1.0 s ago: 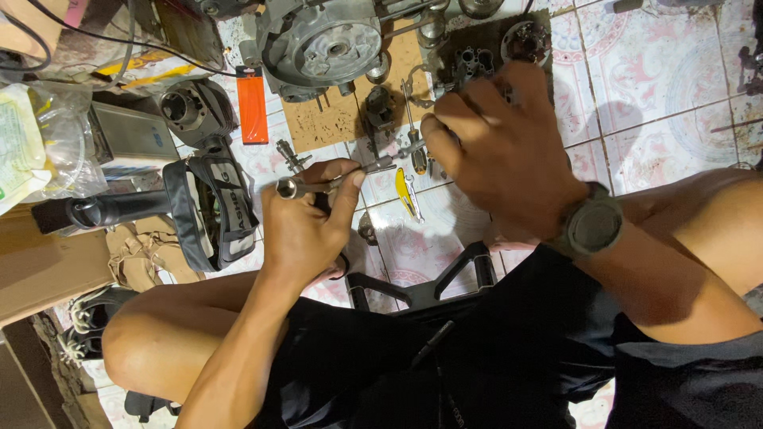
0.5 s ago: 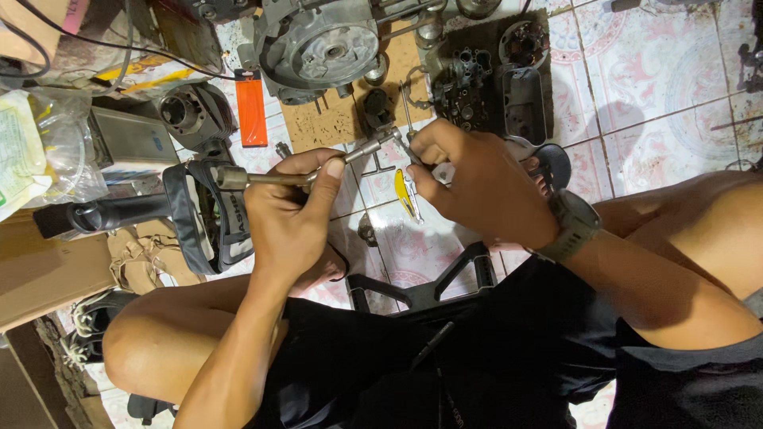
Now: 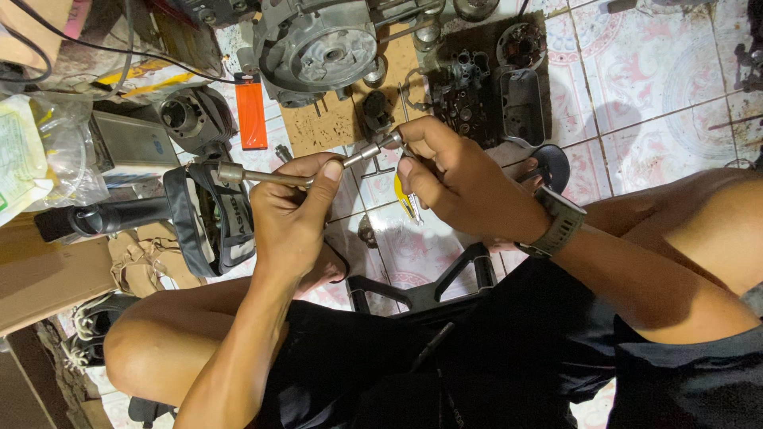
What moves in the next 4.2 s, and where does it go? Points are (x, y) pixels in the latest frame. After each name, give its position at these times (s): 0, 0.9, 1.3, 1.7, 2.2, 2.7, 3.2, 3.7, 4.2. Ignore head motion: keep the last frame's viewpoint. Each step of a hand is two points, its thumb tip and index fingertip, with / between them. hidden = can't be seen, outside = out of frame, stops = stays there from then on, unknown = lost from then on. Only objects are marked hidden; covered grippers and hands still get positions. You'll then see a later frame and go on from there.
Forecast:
Y-shaped socket wrench: (310, 181) (318, 185) (315, 185) (316, 186) (318, 185) (316, 184) (314, 184) (333, 193) (330, 191)
small metal wrench: (411, 155) (443, 144) (445, 142) (446, 146) (449, 142) (452, 146) (457, 140) (443, 152) (443, 156)
left hand: (335, 166)/(341, 164) (347, 174)/(351, 171) (344, 172)/(348, 169) (346, 174)/(349, 171) (348, 174)/(355, 173) (346, 172)/(353, 174) (342, 171)/(349, 171) (380, 189)/(377, 168) (369, 181)/(371, 174)
right hand: (405, 167)/(396, 148) (406, 151)/(411, 161) (409, 144)/(411, 179) (406, 165)/(401, 153) (406, 161)/(404, 159) (410, 160)/(400, 150) (417, 152)/(412, 144) (405, 171)/(396, 161) (405, 173)/(396, 159)

